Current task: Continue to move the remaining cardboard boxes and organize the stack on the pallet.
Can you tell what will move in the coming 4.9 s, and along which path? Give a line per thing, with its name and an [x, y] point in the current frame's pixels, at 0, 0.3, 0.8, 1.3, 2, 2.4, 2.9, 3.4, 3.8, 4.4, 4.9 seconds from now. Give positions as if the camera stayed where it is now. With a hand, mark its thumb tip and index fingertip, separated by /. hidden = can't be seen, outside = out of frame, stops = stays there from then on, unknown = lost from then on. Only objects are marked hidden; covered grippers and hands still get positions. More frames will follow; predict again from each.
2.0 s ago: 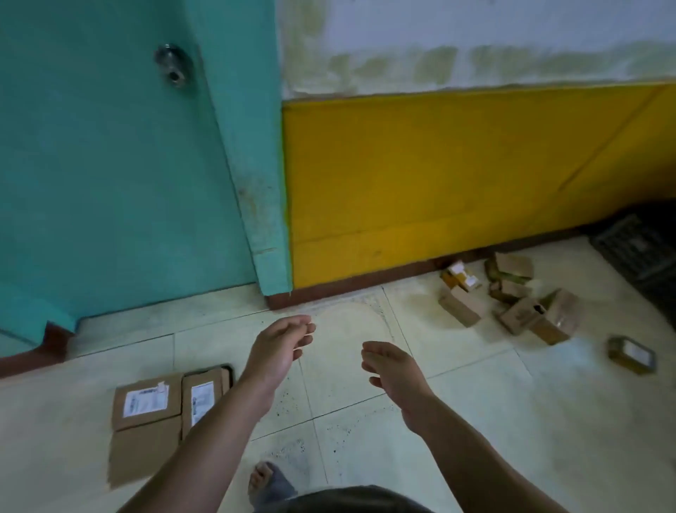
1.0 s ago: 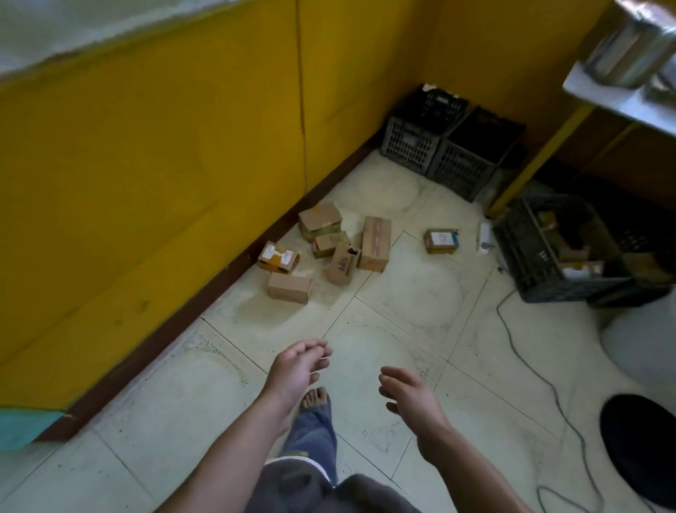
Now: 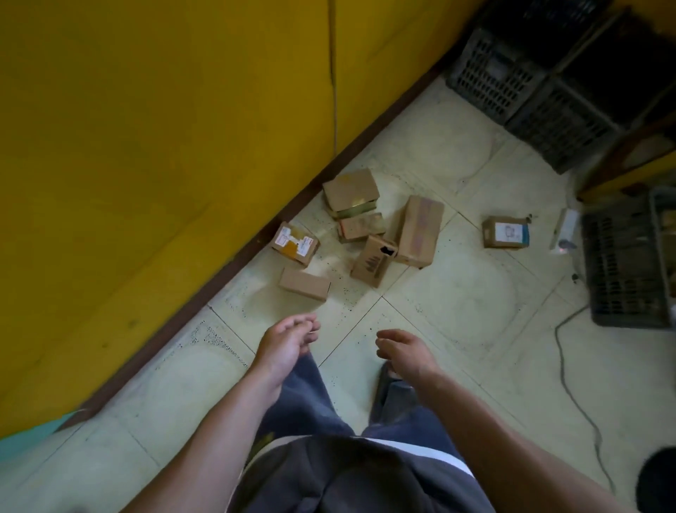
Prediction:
flat cardboard box with white shipping label: [305, 283] [305, 283] [305, 283] [305, 286] [318, 294] [329, 266] [303, 243] [255, 324] outside outside outside
left hand: [305, 320]/[316, 314] [279, 288]/[289, 284] [285, 278]/[289, 274] [289, 278]/[283, 272] [294, 278]/[292, 283] [291, 252]/[294, 252] [239, 258]/[242, 244] [194, 396]/[184, 375] outside outside outside
right hand: [377, 341]/[373, 334] [331, 308]/[331, 303] [327, 299]/[327, 295] [326, 296]/[332, 291] [340, 291]/[338, 296] [365, 273]/[360, 280] [348, 258]/[342, 252] [317, 323]/[308, 317] [221, 499]/outside outside outside

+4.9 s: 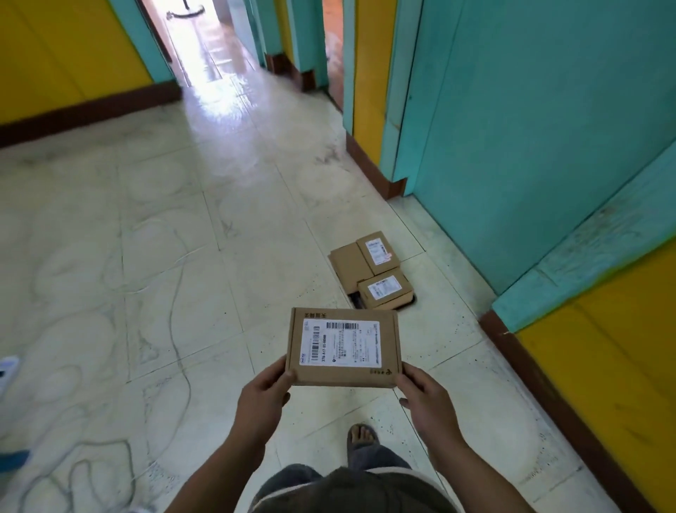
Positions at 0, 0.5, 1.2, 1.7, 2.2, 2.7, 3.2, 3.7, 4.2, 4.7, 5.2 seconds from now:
flat cardboard box with white shipping label: [343, 347] [292, 249] [321, 210] [358, 226] [377, 245] stops
left hand: [291, 362]/[294, 347] [245, 244]/[250, 238] [285, 190]/[292, 183] [336, 206]/[343, 204] [357, 227]/[364, 226] [358, 231]/[367, 229] [360, 230]/[365, 229] [348, 217]/[351, 218] [359, 176]/[362, 181] [361, 199]/[364, 209] [373, 326]/[374, 339]
right hand: [395, 371]/[390, 362] [323, 255]/[317, 247] [332, 214]/[336, 212] [360, 232]/[359, 227] [375, 254]/[376, 244] [376, 259]/[377, 251] [374, 258]/[379, 256] [363, 250]/[363, 244] [344, 210]/[342, 217] [321, 235]/[330, 244] [315, 392]/[329, 399]

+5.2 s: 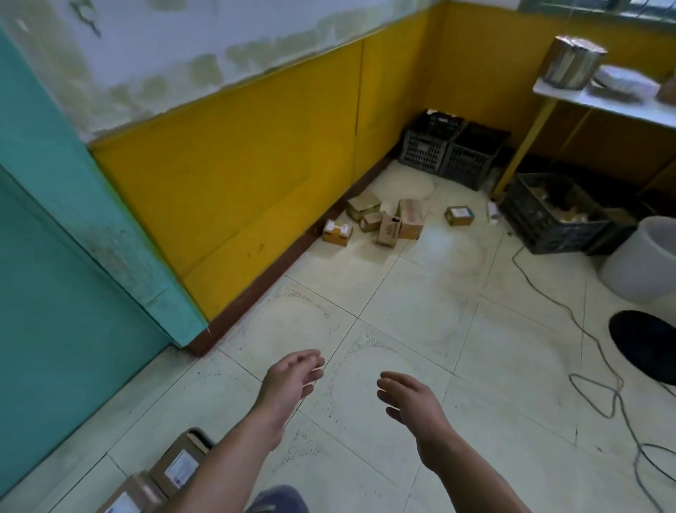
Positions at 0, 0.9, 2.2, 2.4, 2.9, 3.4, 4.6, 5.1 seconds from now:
small box with yellow tape and red-marked label: [337, 233] [337, 233] [337, 233] [337, 233] [336, 233] [347, 232] [359, 150] [357, 146]
left hand: [312, 359]/[322, 354] [364, 198]/[369, 200] [339, 203]/[339, 207] [335, 216]/[331, 218] [333, 225]/[327, 225] [339, 223]/[342, 222] [343, 134]/[342, 136] [345, 134]/[345, 134]
right hand: [386, 383]/[379, 376] [405, 211]/[401, 214] [361, 211]/[360, 215] [356, 222]/[354, 223] [346, 227]/[345, 228] [359, 225]/[359, 222] [376, 131]/[374, 130] [377, 123]/[374, 122]

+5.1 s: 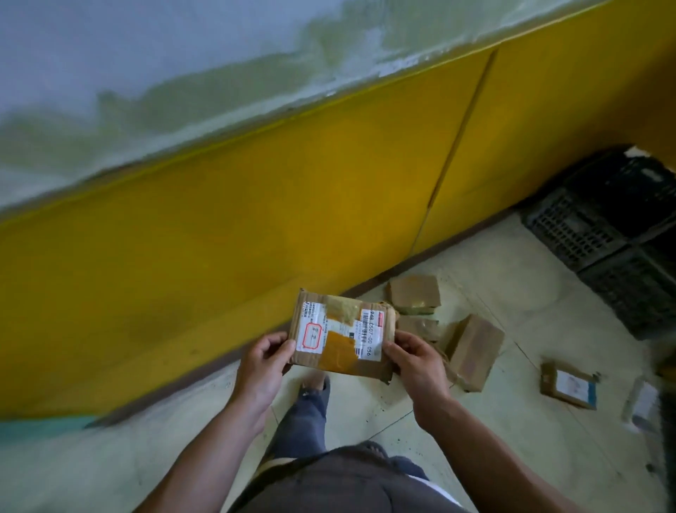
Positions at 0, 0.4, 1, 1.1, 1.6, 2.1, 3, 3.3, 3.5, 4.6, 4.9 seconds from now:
small box with yellow tape and red-marked label: [342, 335] [279, 437] outside outside outside outside outside outside outside outside outside
left hand: [293, 342]/[295, 338] outside/[219, 509] outside outside unknown
right hand: [387, 340]/[384, 331] [323, 421]/[312, 419] outside outside outside unknown

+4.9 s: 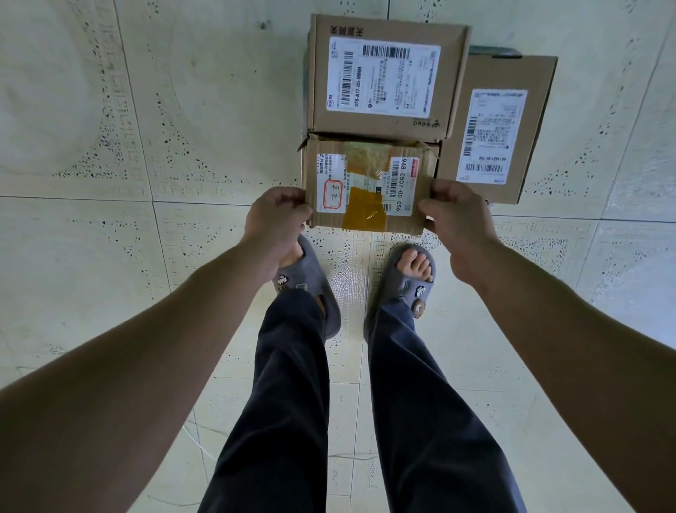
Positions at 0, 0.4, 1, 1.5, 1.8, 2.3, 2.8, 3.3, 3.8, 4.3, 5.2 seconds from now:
left hand: [306, 209]/[311, 197] [292, 214]/[298, 199] unknown
right hand: [419, 207]/[413, 186] [451, 228]/[443, 211] unknown

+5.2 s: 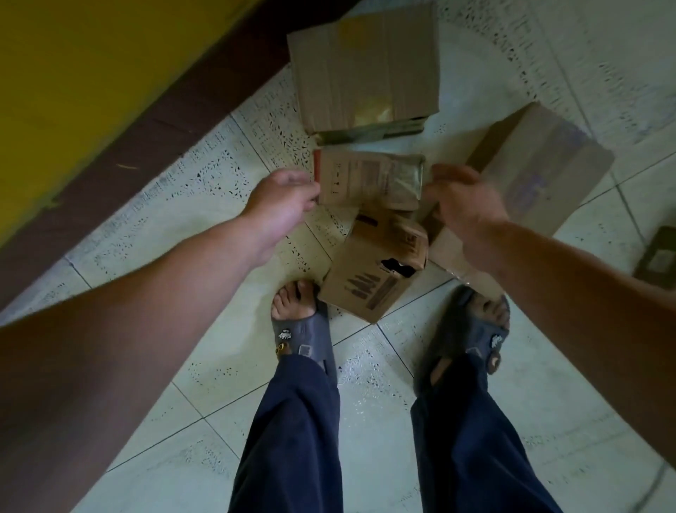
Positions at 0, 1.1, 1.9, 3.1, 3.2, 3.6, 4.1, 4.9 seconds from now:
ribbed cardboard box with two yellow tape patches: [365, 72] [377, 84] hidden hidden hidden hidden hidden hidden
left hand: [316, 187]/[316, 177] [315, 134]/[313, 111] unknown
right hand: [428, 188]/[429, 165] [448, 141]/[446, 132] unknown

